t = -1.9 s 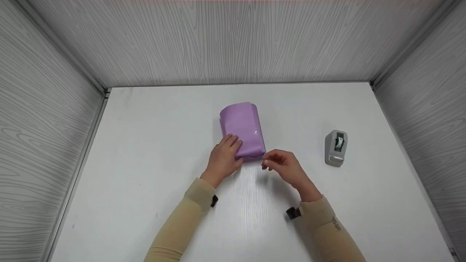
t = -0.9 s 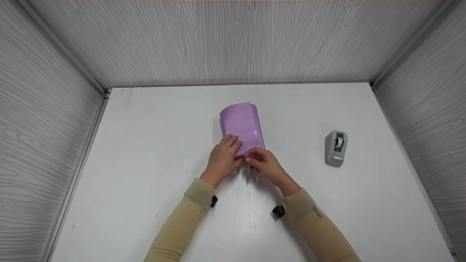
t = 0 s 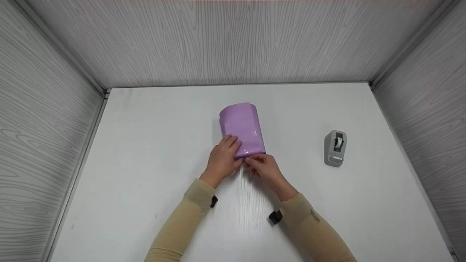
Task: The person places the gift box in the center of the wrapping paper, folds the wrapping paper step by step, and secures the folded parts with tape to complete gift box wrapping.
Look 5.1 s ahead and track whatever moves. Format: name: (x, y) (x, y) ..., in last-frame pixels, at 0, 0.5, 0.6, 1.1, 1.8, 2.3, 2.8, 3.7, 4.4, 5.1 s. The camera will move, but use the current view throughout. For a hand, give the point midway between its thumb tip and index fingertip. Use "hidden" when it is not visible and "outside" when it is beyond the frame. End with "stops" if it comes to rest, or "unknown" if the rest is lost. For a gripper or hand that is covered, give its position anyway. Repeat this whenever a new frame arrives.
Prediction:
gift box in purple wrapping paper: (243, 131) (243, 132) (243, 131) (243, 131) (243, 131) (243, 131) (243, 131) (242, 131) (243, 144) (242, 140)
right hand: (243, 157) (244, 159) (244, 159) (244, 159) (243, 163) (245, 163) (261, 144) (250, 134) (253, 138) (248, 127)

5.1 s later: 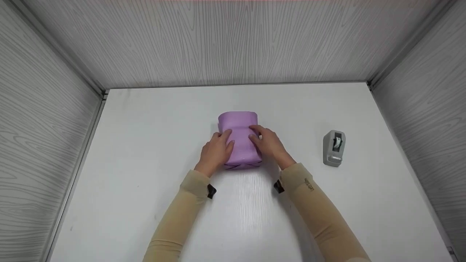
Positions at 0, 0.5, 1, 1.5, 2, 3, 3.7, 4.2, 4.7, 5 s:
right hand: (247, 127) (248, 126) (261, 128) (260, 136) (258, 135) stops

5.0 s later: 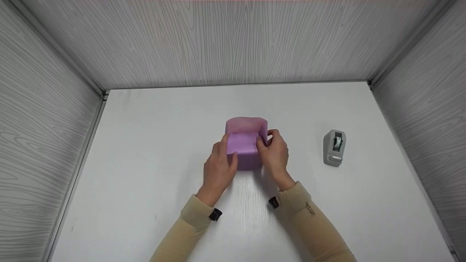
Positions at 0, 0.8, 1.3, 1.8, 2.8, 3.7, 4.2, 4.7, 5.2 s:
right hand: (259, 133) (258, 134) (262, 139) (262, 142) (264, 134) (262, 122) (264, 140) (264, 139) (265, 128)

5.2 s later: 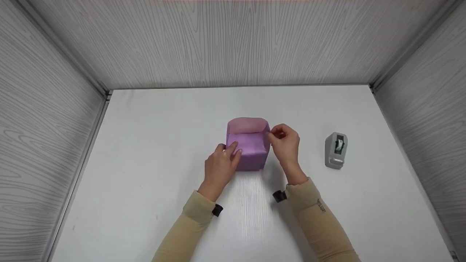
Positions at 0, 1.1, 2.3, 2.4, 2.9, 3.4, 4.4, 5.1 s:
right hand: (267, 130) (263, 125) (258, 142) (257, 142) (247, 144) (252, 142) (244, 145) (262, 132)

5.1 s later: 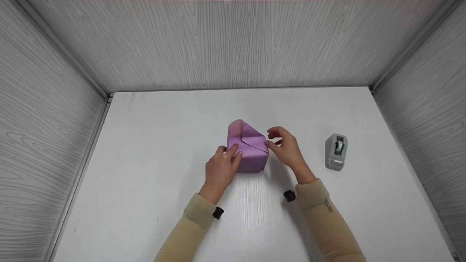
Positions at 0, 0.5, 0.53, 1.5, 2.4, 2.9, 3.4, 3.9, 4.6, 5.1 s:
right hand: (262, 134) (257, 133) (257, 133) (255, 132) (252, 129) (250, 127) (249, 126) (247, 123) (243, 120) (250, 119)

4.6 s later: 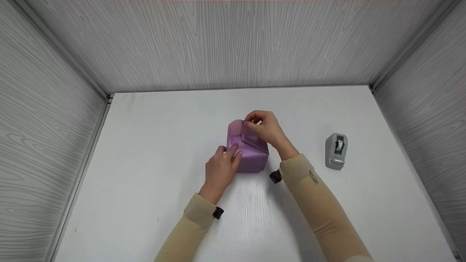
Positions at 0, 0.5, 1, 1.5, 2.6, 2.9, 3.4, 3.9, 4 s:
left hand: (236, 145) (237, 144) (237, 145) (237, 145) (225, 148) (225, 146) (224, 141) (223, 133) (223, 131)
right hand: (242, 120) (250, 119) (254, 147) stops

